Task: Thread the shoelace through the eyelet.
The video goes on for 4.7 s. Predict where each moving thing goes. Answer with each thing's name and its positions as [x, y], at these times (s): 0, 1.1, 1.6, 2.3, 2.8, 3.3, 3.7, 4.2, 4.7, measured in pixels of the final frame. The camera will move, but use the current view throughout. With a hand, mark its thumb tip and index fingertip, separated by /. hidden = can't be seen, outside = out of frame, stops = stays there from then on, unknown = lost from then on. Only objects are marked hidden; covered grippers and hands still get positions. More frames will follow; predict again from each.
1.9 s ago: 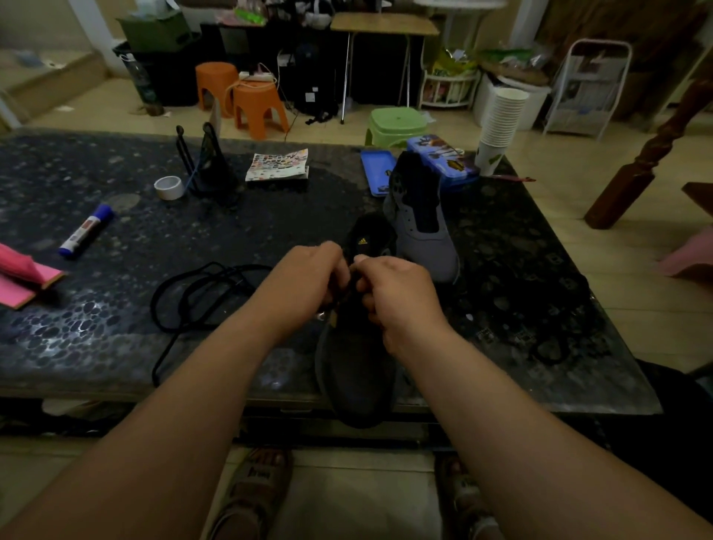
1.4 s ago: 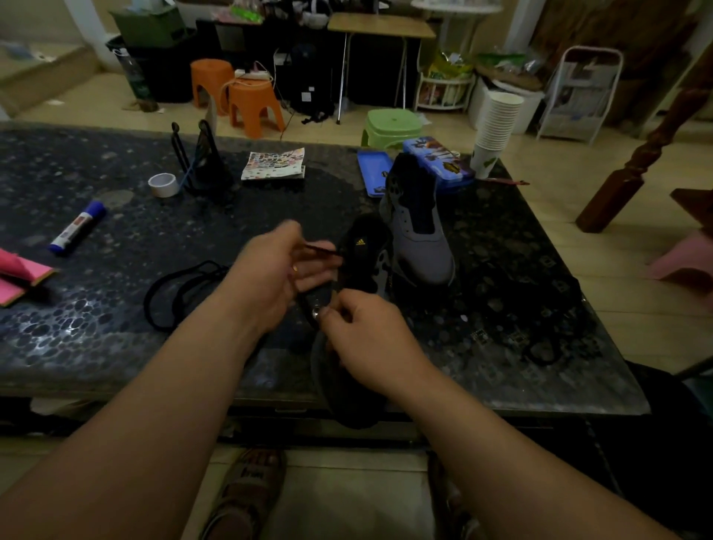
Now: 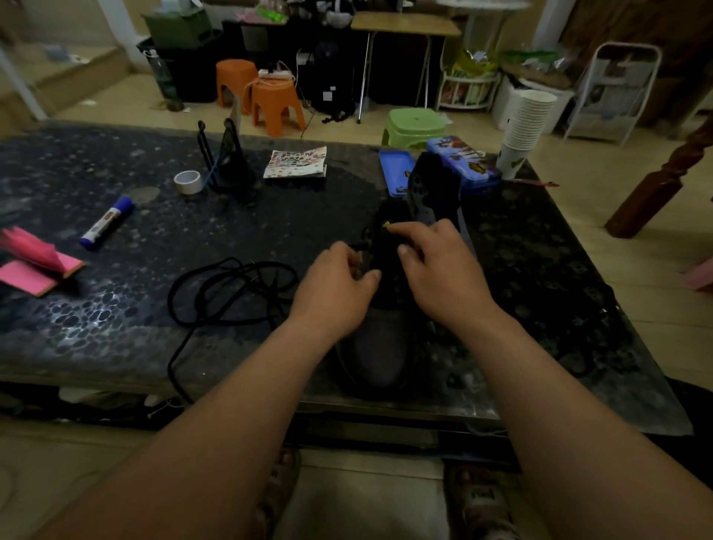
dark grey sneaker with yellow logo: [381, 303] [387, 300] [388, 304] [389, 292] [390, 304] [392, 307] [385, 313] [392, 315] [393, 317]
black shoelace: [373, 265] [403, 259] [427, 271] [391, 279] [424, 284] [397, 285] [415, 288] [431, 282] [415, 288]
left hand: [379, 269]/[360, 265] [381, 266]/[361, 285] [381, 259]/[361, 280] [447, 332]/[434, 344] [385, 252]/[363, 270] [384, 247]/[367, 267] [373, 253]/[358, 274] [400, 270]/[407, 252] [422, 280]/[407, 280]
right hand: [402, 244]/[394, 224] [416, 230]/[413, 257] [446, 265]/[447, 291] [397, 266]/[396, 284] [433, 292]/[451, 311] [405, 246]/[421, 267] [414, 256]/[414, 279] [440, 258]/[436, 271] [426, 244]/[427, 270]

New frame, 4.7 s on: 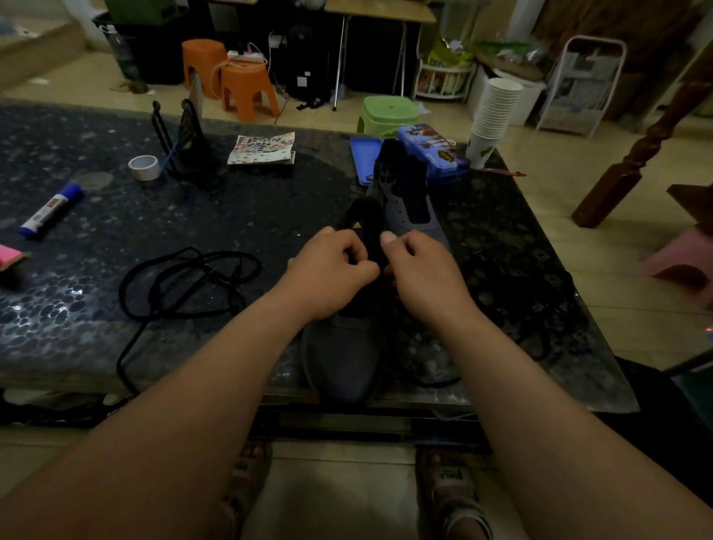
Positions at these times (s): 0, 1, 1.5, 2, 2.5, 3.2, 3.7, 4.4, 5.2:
dark grey sneaker with yellow logo: [354, 306] [347, 304] [332, 315] [339, 305] [350, 306] [352, 304] [352, 307] [354, 303] [354, 292]
black shoelace: [377, 276] [328, 278] [308, 272] [290, 273] [351, 261] [347, 260] [340, 267] [374, 270] [370, 284]
left hand: [382, 267]/[368, 268] [335, 259]/[323, 272] [322, 244]/[336, 279] [287, 212]/[281, 224] [347, 262]/[325, 269] [339, 264]/[325, 272] [343, 263]/[324, 279] [374, 265]/[363, 284] [409, 316]/[388, 332]
right hand: [388, 231]/[390, 258] [381, 233]/[388, 260] [309, 277]/[314, 294] [359, 285]/[344, 299] [363, 243]/[353, 238] [352, 249]/[350, 262] [344, 255]/[351, 276] [368, 248]/[354, 267] [366, 254]/[365, 283]

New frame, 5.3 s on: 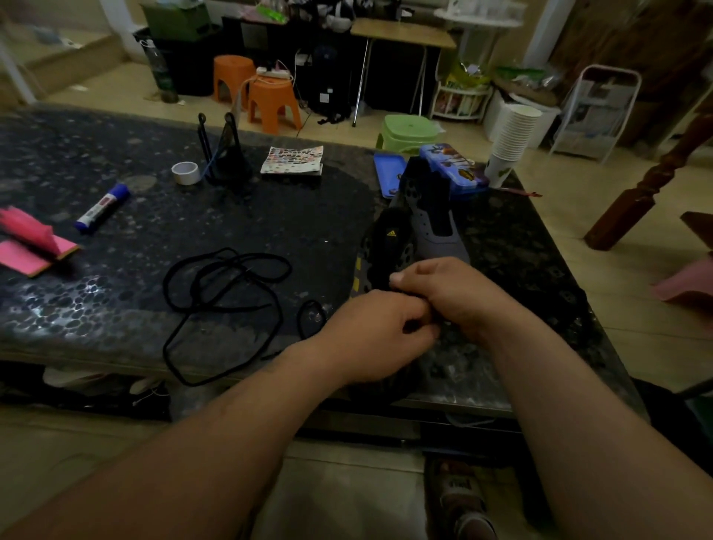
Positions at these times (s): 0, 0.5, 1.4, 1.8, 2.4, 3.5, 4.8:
dark grey sneaker with yellow logo: [382, 289] [385, 311] [381, 307] stops
black shoelace: [399, 289] [397, 261] [386, 286] [383, 288] [386, 282] [374, 274] [372, 270]
left hand: [436, 322]/[418, 340] [398, 285]/[399, 267] [375, 281]/[360, 274] [372, 269]/[360, 260] [383, 274]/[381, 258] [375, 274]/[373, 277] [372, 269]/[372, 258]
right hand: [393, 276]/[394, 292] [398, 239]/[394, 248] [403, 285]/[409, 300] [410, 275]/[410, 292] [392, 287]/[406, 281] [401, 277]/[408, 288] [375, 267]/[379, 265]

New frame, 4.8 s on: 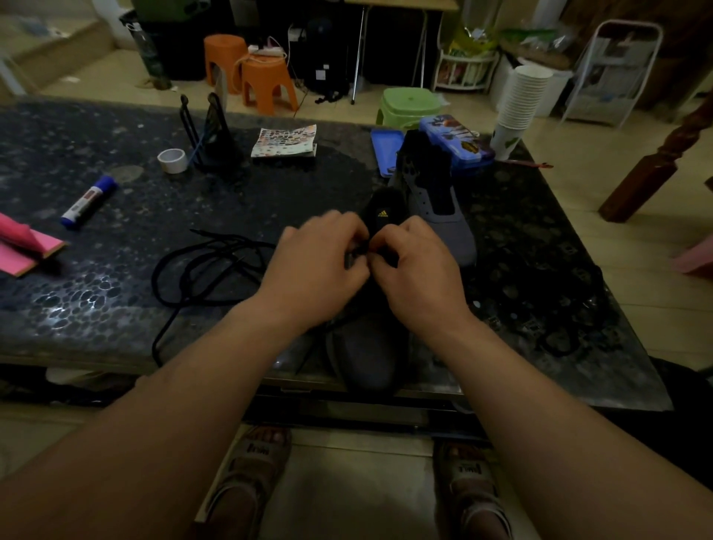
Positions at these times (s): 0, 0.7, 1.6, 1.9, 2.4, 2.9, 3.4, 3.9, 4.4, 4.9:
black shoelace: [365, 256] [356, 268] [364, 262] [354, 259] [348, 262] [366, 259] [332, 267] [369, 264] [366, 274] [366, 274]
left hand: [364, 255]/[364, 243] [356, 236]/[356, 251] [334, 211]/[333, 238] [317, 203]/[311, 229] [293, 203]/[286, 211] [334, 241]/[318, 253] [311, 239]/[295, 252] [366, 250]/[340, 254] [356, 250]/[344, 201] [374, 234]/[355, 211]
right hand: [369, 252]/[373, 251] [375, 260]/[374, 240] [419, 250]/[416, 242] [418, 258]/[418, 259] [425, 258]/[422, 262] [428, 247]/[422, 252] [380, 283]/[400, 271] [391, 258]/[383, 247] [379, 260]/[382, 250] [379, 270]/[386, 253]

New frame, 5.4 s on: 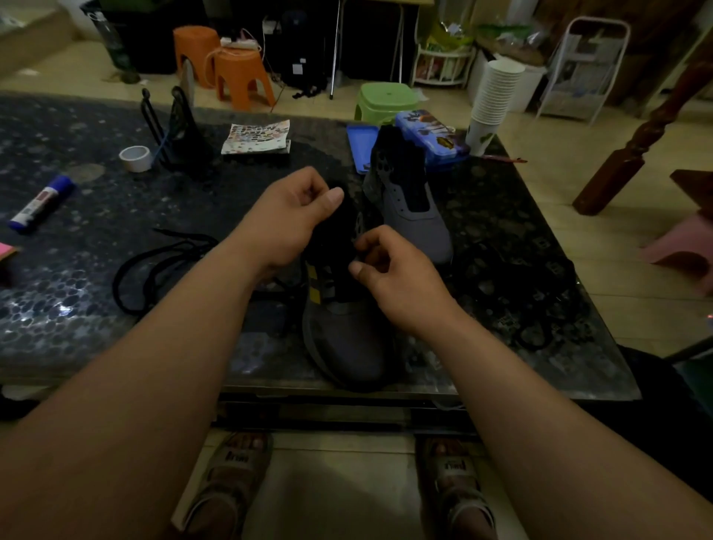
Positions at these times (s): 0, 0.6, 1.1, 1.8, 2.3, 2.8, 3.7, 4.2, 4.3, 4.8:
black shoelace: [336, 273] [336, 273] [336, 273] [362, 266] [363, 275] [384, 272] [391, 269] [397, 278] [374, 284] [349, 278]
left hand: [343, 195]/[326, 211] [336, 211]/[339, 210] [310, 209]/[315, 196] [363, 319]/[346, 278] [351, 295]/[348, 279] [389, 271]/[389, 280] [394, 287]/[384, 303] [341, 266]/[315, 271] [342, 267]/[311, 272] [333, 273]/[317, 261]
right hand: [351, 261]/[357, 253] [356, 263]/[373, 263] [359, 265]/[376, 272] [369, 232]/[376, 248] [374, 273]/[382, 286] [390, 266]/[372, 290] [397, 269]/[380, 300] [409, 258]/[427, 251] [381, 269]/[401, 267] [363, 282]/[380, 273]

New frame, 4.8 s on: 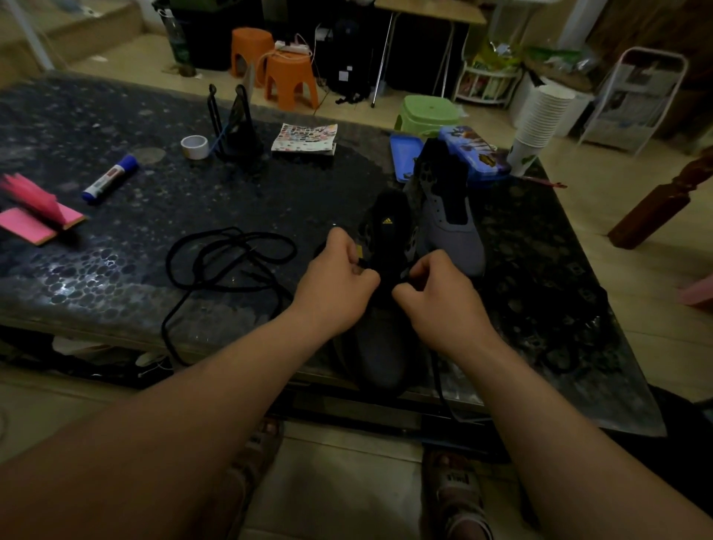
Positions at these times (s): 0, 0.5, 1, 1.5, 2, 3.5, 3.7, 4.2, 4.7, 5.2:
dark grey sneaker with yellow logo: [382, 294] [383, 297] [379, 296] [380, 307] [380, 299] [373, 297] [375, 297] [378, 299] [384, 309] [382, 300]
black shoelace: [385, 278] [393, 276] [392, 279] [386, 280] [381, 315] [367, 271] [368, 271] [384, 271] [417, 273] [470, 277]
left hand: [371, 272]/[358, 259] [396, 272]/[398, 268] [401, 269]/[380, 280] [384, 269]/[393, 301] [367, 371]/[358, 378] [380, 295]/[349, 277] [378, 293]/[350, 276] [378, 295]/[349, 278] [401, 258]/[407, 259] [430, 347]/[433, 350]
right hand: [399, 284]/[415, 277] [400, 283]/[422, 283] [397, 285]/[418, 288] [391, 267]/[383, 280] [392, 276]/[385, 286] [378, 274]/[373, 268] [373, 278]/[376, 274] [393, 230]/[401, 248] [432, 244]/[419, 284] [519, 195]/[495, 197]

